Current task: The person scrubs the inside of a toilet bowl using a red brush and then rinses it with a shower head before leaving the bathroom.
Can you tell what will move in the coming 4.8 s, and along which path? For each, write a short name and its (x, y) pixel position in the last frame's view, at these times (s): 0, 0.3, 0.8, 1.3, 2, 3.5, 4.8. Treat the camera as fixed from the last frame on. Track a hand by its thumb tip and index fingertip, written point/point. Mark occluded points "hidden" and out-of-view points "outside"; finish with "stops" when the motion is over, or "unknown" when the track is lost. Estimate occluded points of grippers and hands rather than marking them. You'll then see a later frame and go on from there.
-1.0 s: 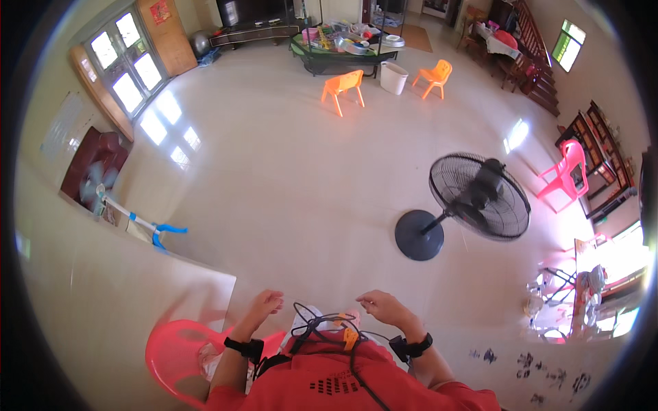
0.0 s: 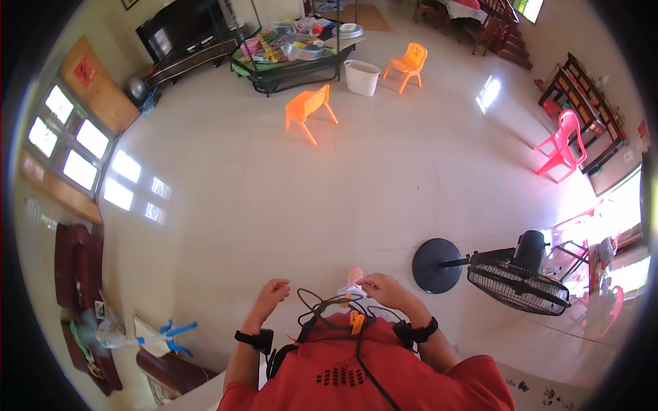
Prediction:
left hand: (286, 285)/(288, 281) (291, 229)/(292, 227) (316, 138)/(319, 139) (387, 111)/(389, 113) (466, 96)/(467, 100) (534, 103)/(533, 106) (529, 90)/(528, 90)
right hand: (365, 284)/(361, 280) (375, 223)/(370, 222) (394, 142)/(390, 158) (453, 122)/(447, 133) (510, 122)/(505, 125) (565, 131)/(563, 132) (559, 106)/(556, 106)

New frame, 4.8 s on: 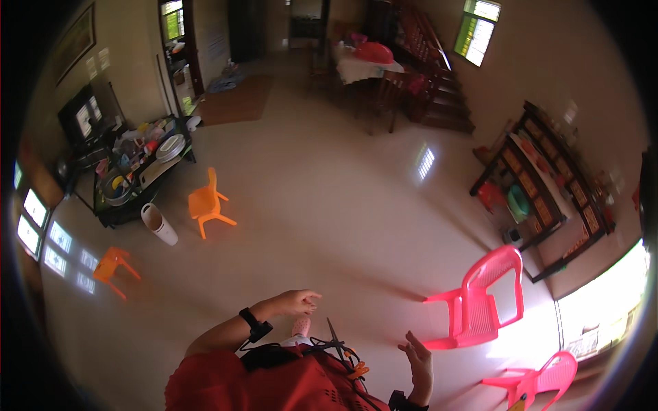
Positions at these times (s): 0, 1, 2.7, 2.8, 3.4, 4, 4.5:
left hand: (311, 304)/(318, 296) (285, 190)/(286, 191) (238, 102)/(237, 104) (237, 101)/(237, 102) (244, 83)/(244, 85) (252, 69)/(252, 70) (261, 59)/(262, 60)
right hand: (407, 342)/(409, 331) (385, 194)/(376, 184) (280, 84)/(273, 85) (279, 83)/(272, 83) (283, 73)/(279, 74) (283, 60)/(279, 61) (288, 56)/(285, 57)

